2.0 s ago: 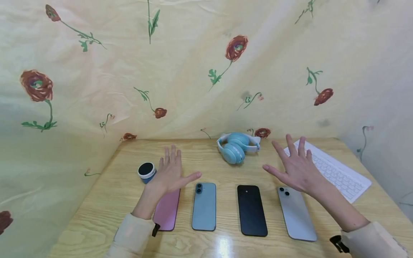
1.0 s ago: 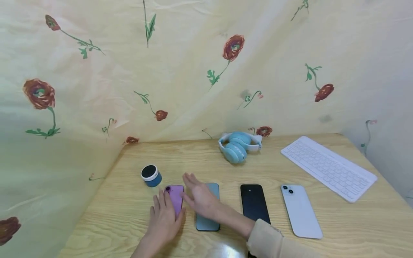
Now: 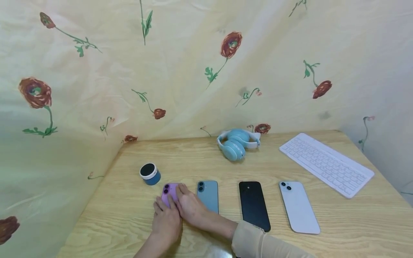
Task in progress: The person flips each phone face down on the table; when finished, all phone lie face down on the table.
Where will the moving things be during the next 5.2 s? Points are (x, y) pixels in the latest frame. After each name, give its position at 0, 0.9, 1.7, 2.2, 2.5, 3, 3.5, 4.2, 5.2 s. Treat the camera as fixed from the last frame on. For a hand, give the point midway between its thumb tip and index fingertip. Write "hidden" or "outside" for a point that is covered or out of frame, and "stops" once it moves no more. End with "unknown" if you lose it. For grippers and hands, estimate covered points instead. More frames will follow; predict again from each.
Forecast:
left hand: (180, 204) (180, 202) (178, 201) (177, 203) (178, 198) (177, 194) (180, 206) (179, 207) (220, 204)
right hand: (183, 193) (184, 196) (182, 193) (182, 190) (181, 187) (182, 188) (178, 194) (178, 196) (217, 186)

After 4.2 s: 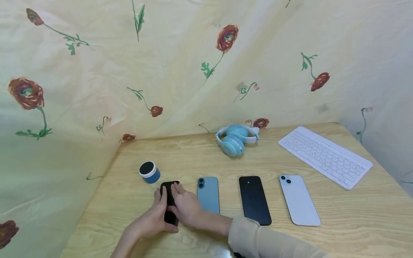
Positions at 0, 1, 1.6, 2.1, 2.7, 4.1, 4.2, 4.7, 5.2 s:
teal smartphone: (208, 200) (208, 198) (204, 193) (206, 192) (205, 194) (202, 197) stops
left hand: (180, 206) (221, 201) (209, 192) (211, 191) (211, 200) (269, 207) (269, 207) (268, 200) (268, 199)
right hand: (179, 195) (217, 183) (212, 176) (213, 179) (211, 184) (261, 179) (261, 180) (261, 181) (263, 178)

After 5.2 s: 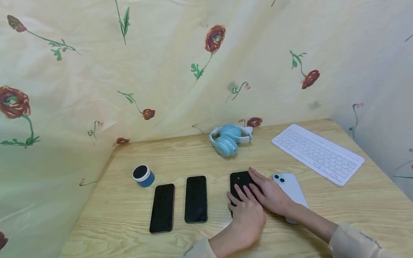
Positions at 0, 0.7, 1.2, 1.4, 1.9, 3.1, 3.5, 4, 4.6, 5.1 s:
black smartphone: (244, 194) (245, 189) (239, 190) (235, 191) (235, 195) stops
pale blue-white smartphone: (291, 197) (291, 197) (291, 197) (291, 197) (291, 197) (292, 198) (290, 196) (286, 191) (284, 188) (279, 188)
left hand: (262, 199) (255, 191) (247, 194) (243, 197) (241, 202) (310, 205) (308, 204) (305, 200) (294, 199) (287, 196)
right hand: (256, 177) (253, 172) (245, 177) (243, 181) (242, 185) (294, 183) (296, 180) (296, 172) (287, 172) (282, 175)

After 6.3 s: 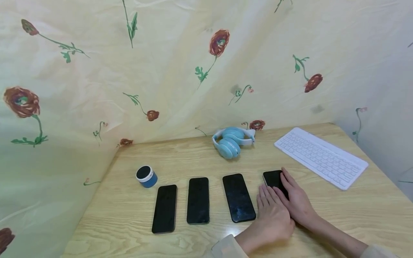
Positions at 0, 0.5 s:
left hand: (290, 203) (280, 198)

